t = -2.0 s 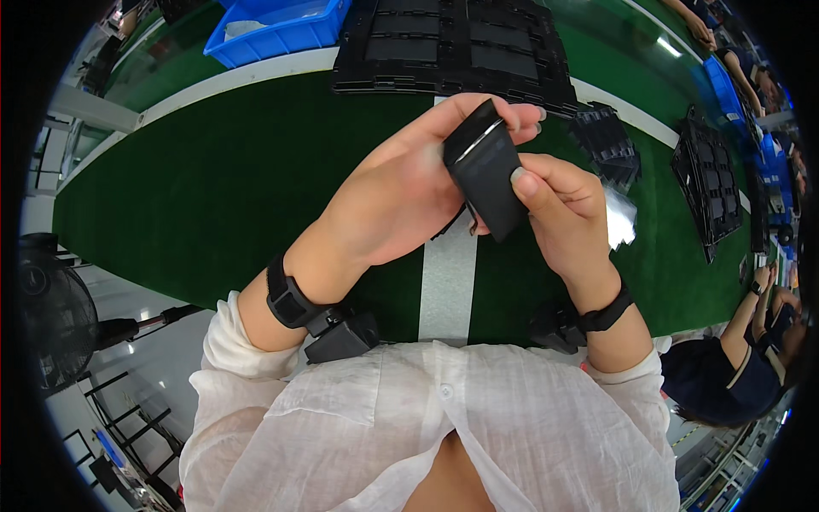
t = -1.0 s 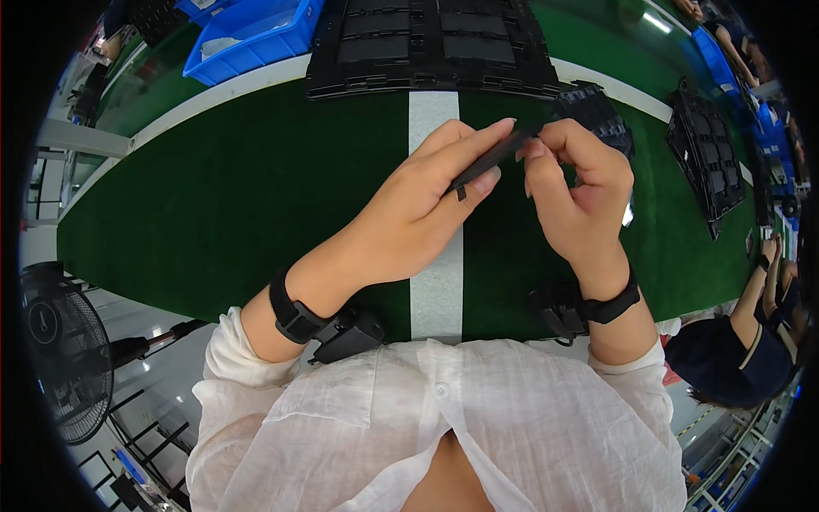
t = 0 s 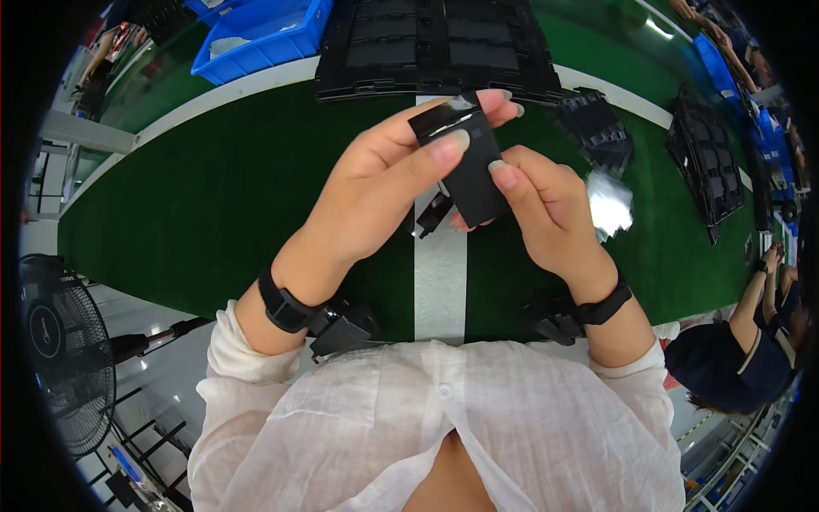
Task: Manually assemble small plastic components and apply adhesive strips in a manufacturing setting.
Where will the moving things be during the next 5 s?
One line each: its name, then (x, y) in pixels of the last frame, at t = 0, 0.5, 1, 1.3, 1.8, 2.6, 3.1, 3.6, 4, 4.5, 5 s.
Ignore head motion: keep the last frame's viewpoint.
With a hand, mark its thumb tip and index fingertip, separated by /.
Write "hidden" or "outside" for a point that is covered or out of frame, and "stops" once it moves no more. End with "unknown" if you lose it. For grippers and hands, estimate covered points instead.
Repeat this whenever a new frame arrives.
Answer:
black rectangular battery: (466, 164) (471, 169) (467, 172) (459, 166) (483, 166) (427, 153) (523, 83) (493, 7) (475, 4) (484, 5) (461, 6)
black adhesive strip with tabs: (434, 214) (434, 214) (434, 214) (434, 214) (434, 214) (434, 214) (434, 214) (443, 207) (448, 205) stops
left hand: (458, 145)/(485, 92) (443, 147)/(471, 88) (446, 147)/(441, 114) (451, 154)/(422, 102) (491, 259)/(500, 119) (388, 95)/(434, 98) (452, 214)/(462, 165) (454, 234)/(473, 185) (460, 232)/(478, 183) (457, 216)/(476, 170) (454, 206)/(467, 160)
right hand: (494, 169)/(484, 191) (496, 171)/(489, 192) (498, 168)/(483, 191) (504, 159)/(483, 185) (522, 154)/(496, 182) (518, 159)/(458, 177) (582, 118)/(544, 113) (545, 25)/(538, 17) (506, 16)/outside (530, 8)/outside (497, 7)/(480, 2)

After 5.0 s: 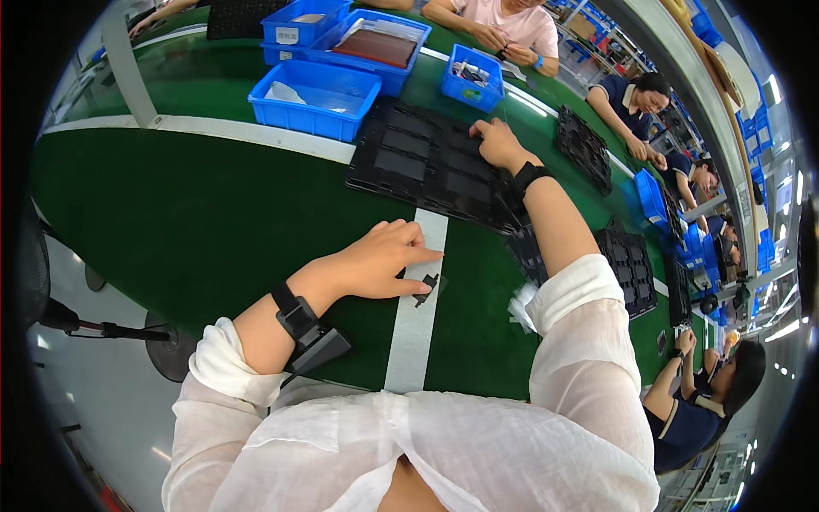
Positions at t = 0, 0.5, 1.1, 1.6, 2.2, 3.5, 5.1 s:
black plastic compartment tray: (630, 269) (630, 269) (626, 274) (633, 272) (570, 186) (440, 159) (434, 155)
black adhesive strip with tabs: (426, 288) (423, 279) (423, 279) (423, 279) (423, 279) (423, 279) (434, 266)
left hand: (421, 293)/(438, 260) (413, 305)/(433, 262) (405, 241)/(407, 216) (375, 188)/(364, 155) (380, 197)/(363, 154) (369, 176)/(352, 143) (425, 251)/(414, 253)
right hand: (484, 142)/(472, 134) (505, 150)/(502, 135) (633, 295)/(629, 316) (650, 296)/(646, 303) (582, 214)/(581, 208) (485, 218)/(496, 195) (440, 251)/(449, 247)

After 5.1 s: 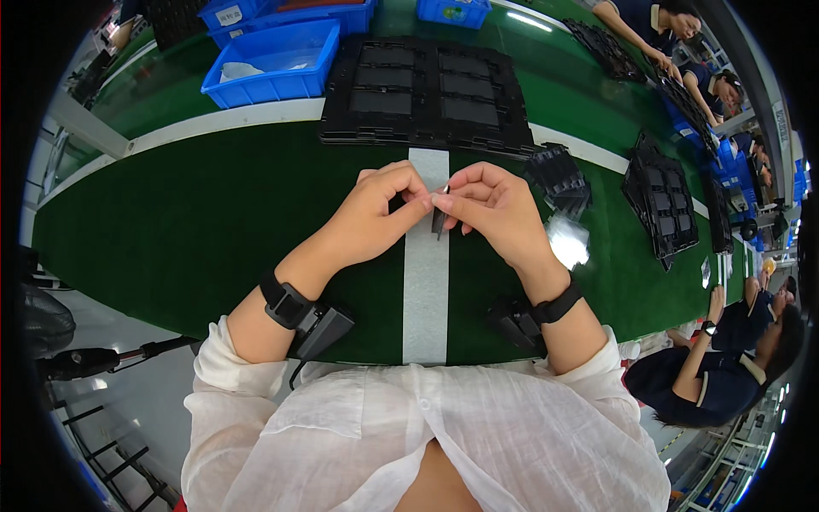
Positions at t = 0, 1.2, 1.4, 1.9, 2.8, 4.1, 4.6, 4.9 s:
black adhesive strip with tabs: (439, 215) (419, 238) stops
black rectangular battery: hidden hidden hidden (393, 79) (426, 190) (430, 210) (430, 221) (439, 212)
left hand: (426, 199)/(413, 204) (409, 215)/(399, 182) (411, 217)/(402, 182) (357, 134)/(331, 104) (426, 179)/(425, 169) (429, 198)/(425, 164) (424, 210)/(433, 165) (415, 197)/(435, 155)
right hand: (442, 197)/(454, 189) (564, 249)/(571, 227) (478, 126)/(487, 136) (415, 88)/(423, 88) (445, 191)/(439, 168) (434, 229)/(447, 156) (441, 239)/(440, 184) (449, 227)/(460, 151)

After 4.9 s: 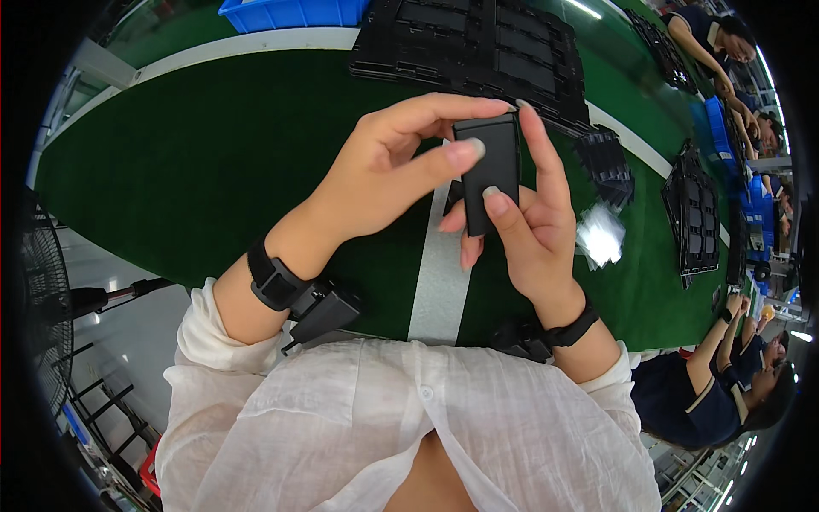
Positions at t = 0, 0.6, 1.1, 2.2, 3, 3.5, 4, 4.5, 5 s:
black rectangular battery: (489, 174) (497, 179) (495, 174) (501, 170) (496, 195) (496, 193) (489, 195) (482, 204) (514, 197)
left hand: (467, 151)/(494, 108) (464, 134)/(510, 113) (470, 146)/(496, 99) (458, 94)/(513, 97) (477, 172)/(514, 140) (471, 175)/(507, 131) (463, 155)/(493, 138) (476, 153)/(483, 154) (433, 216)/(458, 168)
right hand: (497, 194)/(521, 111) (496, 202)/(524, 109) (500, 197)/(523, 116) (502, 191)/(505, 143) (505, 203)/(496, 171) (544, 196)/(480, 170) (538, 201)/(478, 206) (528, 210)/(472, 214) (528, 232)/(522, 195)

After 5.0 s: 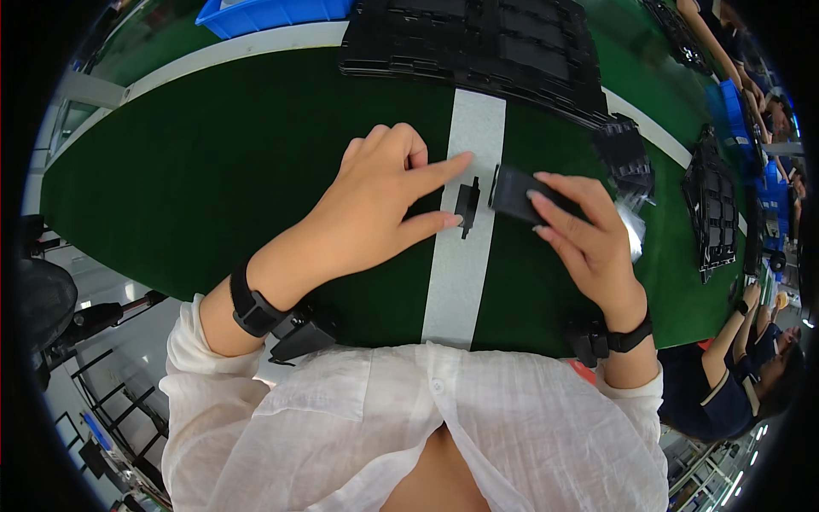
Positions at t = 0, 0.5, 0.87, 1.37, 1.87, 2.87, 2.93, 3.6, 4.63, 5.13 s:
black rectangular battery: (527, 197) (515, 228) (515, 231) (513, 232) (513, 231) (515, 230) (514, 230) (523, 228) (513, 231) (512, 231)
left hand: (441, 221)/(466, 167) (442, 239)/(472, 183) stops
right hand: (543, 233)/(537, 195) (528, 249)/(521, 225) (531, 250)/(521, 227) (530, 251)/(520, 226) (530, 252)/(520, 224) (530, 251)/(523, 224) (531, 252)/(522, 223) (539, 254)/(528, 220) (531, 256)/(519, 223) (531, 257)/(519, 222)

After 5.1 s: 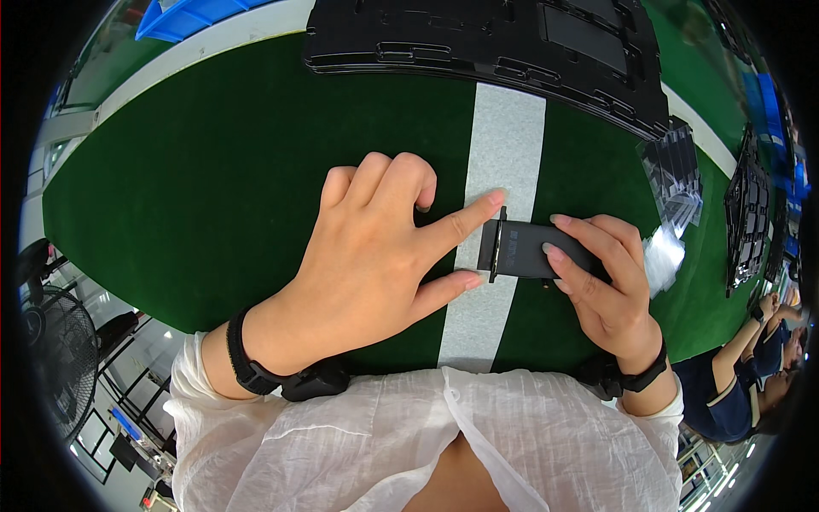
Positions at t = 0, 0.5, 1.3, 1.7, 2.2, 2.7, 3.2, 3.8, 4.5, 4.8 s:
black adhesive strip with tabs: hidden hidden (491, 226) (507, 231) (496, 228) (576, 126) (539, 135) (560, 93) (562, 164) (577, 189)
black rectangular battery: (541, 251) (540, 250) (542, 234) (553, 242) (547, 239) (586, 185) (536, 225) (543, 188) (521, 221) (533, 254)
right hand: (559, 280)/(550, 250) (558, 278)/(550, 250) (562, 265)/(554, 237) (584, 263)/(589, 247) (636, 257)/(652, 249) (597, 227)/(591, 194) (551, 249)/(538, 210) (540, 248)/(526, 245) (592, 236)/(587, 230) (604, 265)/(593, 262)

